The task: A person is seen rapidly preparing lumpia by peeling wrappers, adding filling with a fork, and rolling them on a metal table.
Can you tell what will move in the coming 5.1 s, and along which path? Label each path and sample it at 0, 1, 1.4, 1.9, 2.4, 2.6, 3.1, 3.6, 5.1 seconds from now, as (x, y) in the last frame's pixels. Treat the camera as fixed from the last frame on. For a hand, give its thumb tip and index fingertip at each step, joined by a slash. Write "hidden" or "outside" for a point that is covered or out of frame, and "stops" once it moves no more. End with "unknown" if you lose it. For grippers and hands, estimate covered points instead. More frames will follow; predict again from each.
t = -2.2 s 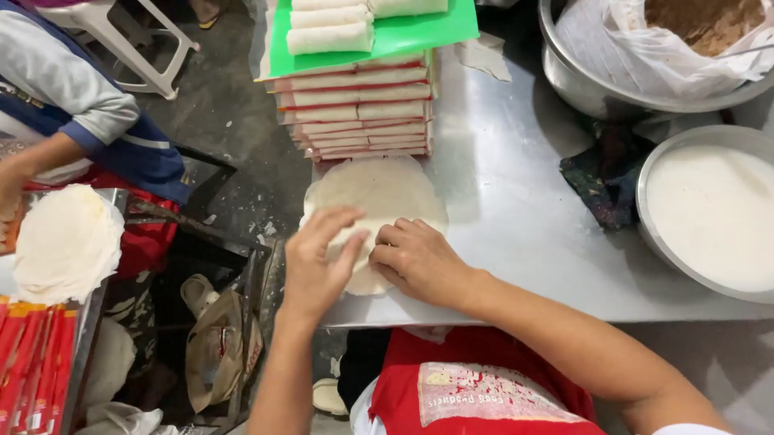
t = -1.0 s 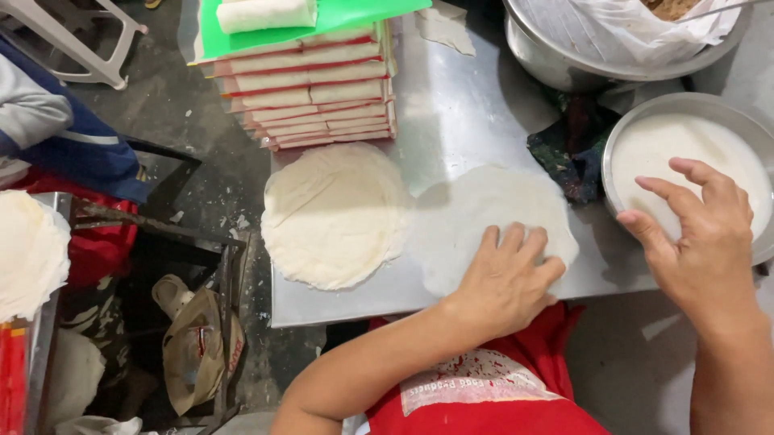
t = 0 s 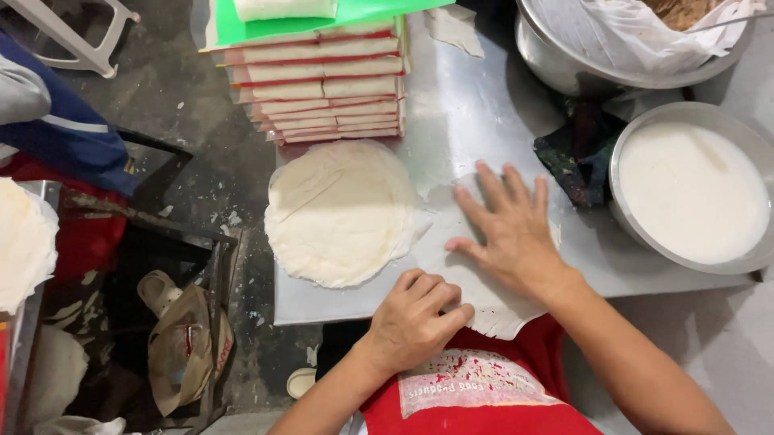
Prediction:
thin round lumpia wrapper: (484, 256) (501, 259) (502, 260) (498, 259) (497, 257) (495, 255) (488, 242) (491, 251) (499, 252)
metal fork: (728, 23) outside outside outside (717, 37) (723, 47) (530, 286) (509, 285) (731, 1)
left hand: (456, 299)/(460, 311) (469, 299)/(469, 315) (469, 301)/(470, 314) (464, 302)/(468, 314) (460, 298)/(469, 312) (457, 295)/(469, 308) (467, 280)/(469, 294) (462, 295)/(462, 306) (476, 300)/(470, 309)
right hand: (448, 247)/(458, 188) (728, 42)/(710, 26) outside outside/(715, 3) unknown

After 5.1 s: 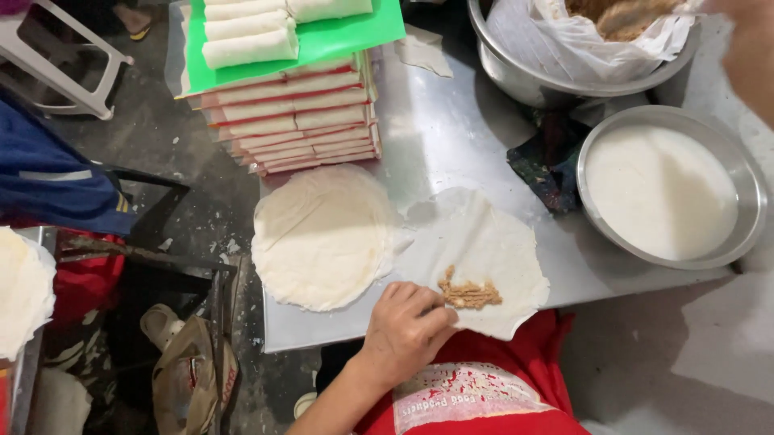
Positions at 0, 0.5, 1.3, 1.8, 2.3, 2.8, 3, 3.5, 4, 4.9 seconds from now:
thin round lumpia wrapper: (472, 260) (479, 244) (467, 240) (470, 238) (442, 240) (456, 236) (455, 231) (456, 231) (457, 227) (457, 213)
metal fork: (665, 7) (654, 35) stops
left hand: (454, 309)/(448, 319) (452, 236)/(452, 224) (463, 278)/(463, 278) (445, 260)/(483, 260) (400, 276)/(410, 268) (445, 275)/(457, 268) (451, 272)/(455, 264) (446, 259)/(442, 259) (435, 231)/(441, 237) (429, 212)/(432, 220)
right hand: (718, 21)/(682, 12) (535, 162)/(526, 165) (478, 271)/(483, 278) (524, 267)/(518, 256) (471, 266)/(450, 266) (471, 271)/(460, 261) (469, 275)/(462, 266) (465, 253)/(466, 254) (471, 237)/(468, 241) (474, 216)/(469, 217)

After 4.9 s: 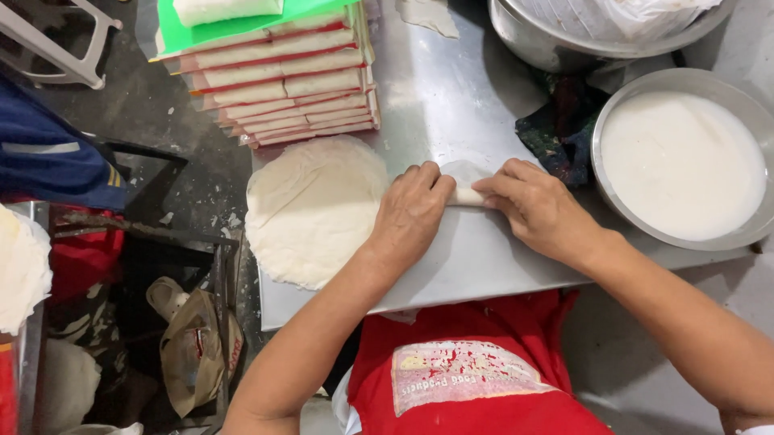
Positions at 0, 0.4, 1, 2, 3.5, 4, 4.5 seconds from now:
thin round lumpia wrapper: (467, 191) (467, 186) (467, 171) (437, 223) (279, 22) (251, 28) (252, 30)
left hand: (436, 189)/(440, 199) (444, 187)/(441, 192) (444, 180)/(445, 171) (419, 262)/(420, 231) (224, 37)/(210, 3) (197, 32)/(185, 29) (202, 34)/(192, 33)
right hand: (485, 195)/(480, 196) (493, 188)/(481, 190) (482, 186)/(473, 161) (428, 229)/(422, 189) (301, 31)/(288, 7) (264, 13)/(264, 9) (277, 13)/outside

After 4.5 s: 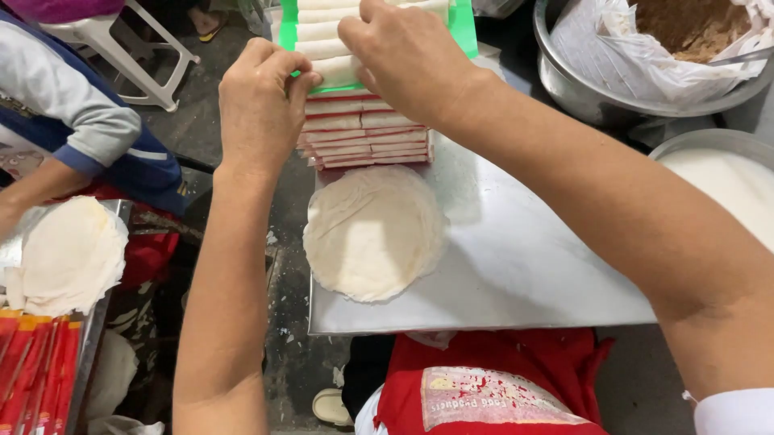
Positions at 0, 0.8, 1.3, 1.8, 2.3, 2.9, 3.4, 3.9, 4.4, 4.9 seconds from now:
thin round lumpia wrapper: hidden hidden hidden hidden (388, 220) (428, 242) (417, 199) (463, 171) (560, 170) (523, 242)
stack of round lumpia wrappers: (373, 233) (373, 233) (373, 233) (373, 233) (391, 226) (428, 251) (433, 252) (407, 222) (370, 228) (369, 224)
left hand: (312, 72)/(306, 71) (309, 70)/(308, 62) (339, 50)/(328, 3) (397, 97)/(398, 59) (370, 202)/(368, 196) (456, 280)/(399, 216) (394, 223)/(404, 218) (367, 220)/(374, 214) (323, 230)/(303, 211) (445, 263)/(440, 243)
right hand: (371, 60)/(369, 50) (366, 59)/(353, 59) (360, 54)/(362, 63) (380, 288)/(375, 274) (398, 242)/(407, 249) (411, 227)/(407, 232) (415, 217)/(414, 189) (487, 133)/(482, 134) (552, 130)/(542, 121) (566, 247)/(575, 199)

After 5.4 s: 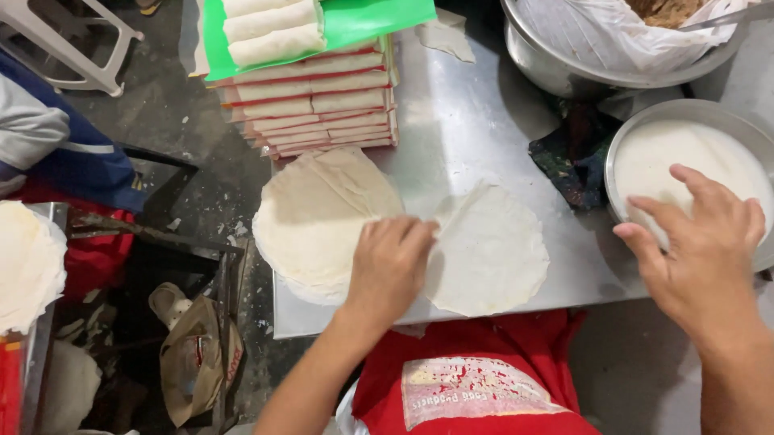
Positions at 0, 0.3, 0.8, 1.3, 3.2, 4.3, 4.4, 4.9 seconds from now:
metal fork: (720, 21) (720, 21) (720, 21) (720, 21) (671, 56) (515, 276) (520, 267) (530, 193)
left hand: (433, 244)/(435, 231) (418, 219)/(449, 192) (416, 209)/(426, 210) (420, 211)/(426, 213) (450, 291)/(456, 303) (464, 300)/(457, 303) stops
right hand: (618, 230)/(636, 203) (538, 227)/(535, 193) (444, 237)/(449, 186) (459, 238)/(475, 189) (712, 108)/(681, 97) (601, 283)/(558, 271) (608, 274)/(563, 259) (601, 235)/(560, 204)

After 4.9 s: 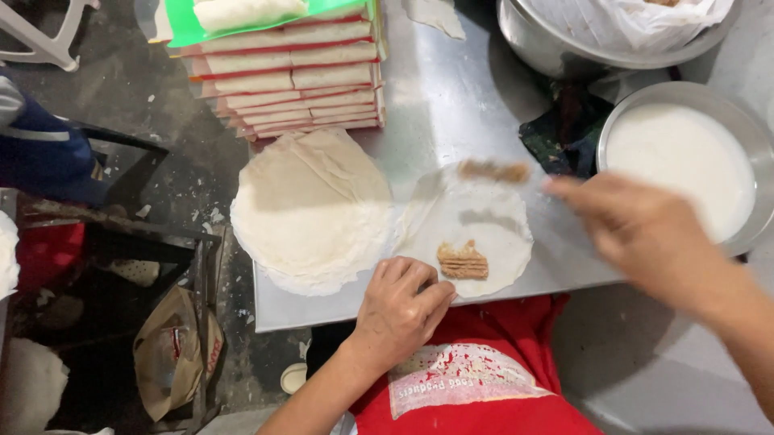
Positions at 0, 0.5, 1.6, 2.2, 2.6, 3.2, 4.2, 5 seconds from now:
thin round lumpia wrapper: (463, 230) (485, 211) (472, 209) (476, 207) (457, 206) (459, 200) (465, 197) (465, 194)
left hand: (452, 286)/(445, 291) (446, 203)/(442, 213) (471, 250)/(468, 246) (466, 234)/(500, 228) (438, 241)/(451, 234) (454, 251)/(461, 239) (454, 232)/(459, 225) (447, 207)/(441, 212)
right hand: (587, 219)/(548, 188) outside/(685, 1) (478, 236)/(480, 246) (524, 232)/(518, 235) (476, 244)/(464, 231) (465, 248)/(458, 238) (469, 220)/(465, 221) (471, 212)/(468, 213)

